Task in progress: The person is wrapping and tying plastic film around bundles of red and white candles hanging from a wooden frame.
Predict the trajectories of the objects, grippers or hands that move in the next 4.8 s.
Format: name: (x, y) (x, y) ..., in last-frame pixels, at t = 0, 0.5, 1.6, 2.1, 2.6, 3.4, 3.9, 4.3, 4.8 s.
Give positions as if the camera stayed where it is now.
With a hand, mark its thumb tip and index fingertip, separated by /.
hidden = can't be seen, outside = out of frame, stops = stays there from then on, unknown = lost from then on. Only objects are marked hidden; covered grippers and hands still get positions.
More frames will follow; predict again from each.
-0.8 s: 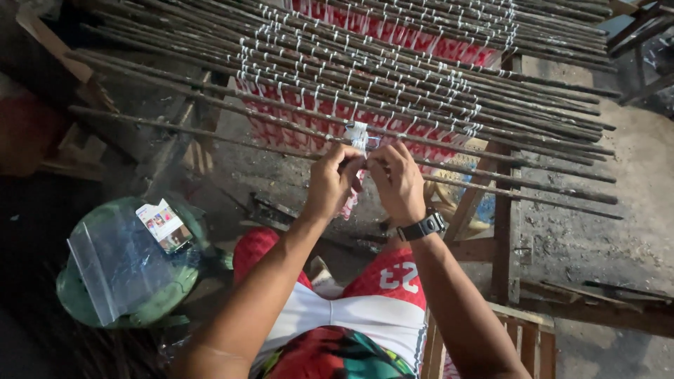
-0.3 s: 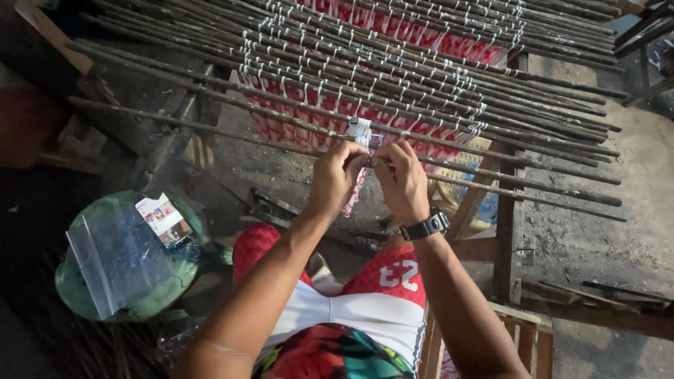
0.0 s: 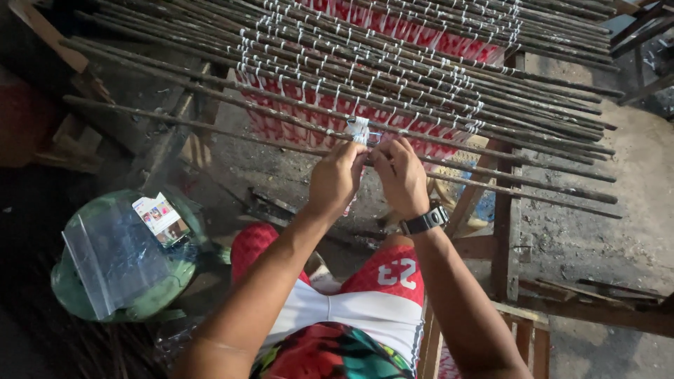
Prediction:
wooden rod with a row of striped candles: hidden hidden hidden hidden hidden (365, 105) (367, 102) (372, 103) (432, 0)
red and white candle bundle on a stick: (353, 181) (345, 187) (348, 190) (354, 190) (359, 193) (352, 182) stops
left hand: (366, 155)/(366, 154) (368, 155)/(372, 158) (366, 162)/(373, 156) (369, 161)/(373, 157) (387, 150)/(387, 152) (340, 157)/(343, 150) (330, 105)/(329, 92) (336, 100)/(330, 90) outside
right hand: (372, 153)/(375, 157) (371, 156)/(374, 153) (376, 152)/(379, 151) (386, 150)/(385, 155) (378, 163)/(379, 156) (401, 155)/(395, 149) (402, 177)/(415, 154) (401, 174)/(410, 153) (404, 164)/(407, 142)

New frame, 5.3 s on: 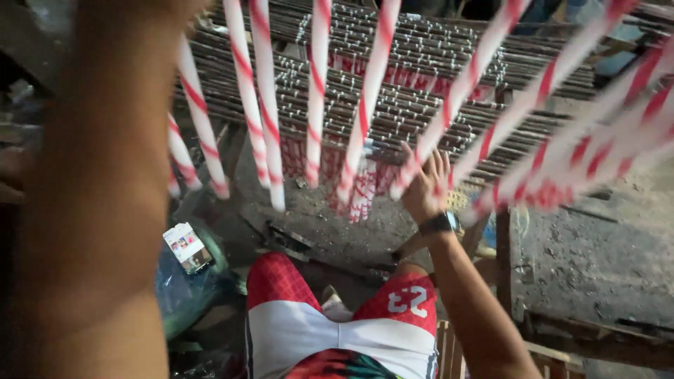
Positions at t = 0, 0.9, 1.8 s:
wooden rod with a row of striped candles: (363, 100) (359, 192) (345, 188)
red and white candle bundle on a stick: (358, 192) (358, 174) (358, 174)
left hand: (290, 27)/(283, 41) (319, 178)/(315, 172) (279, 173)/(277, 182)
right hand: (399, 176)/(402, 150) (487, 228)/(494, 207) (487, 207)/(483, 204)

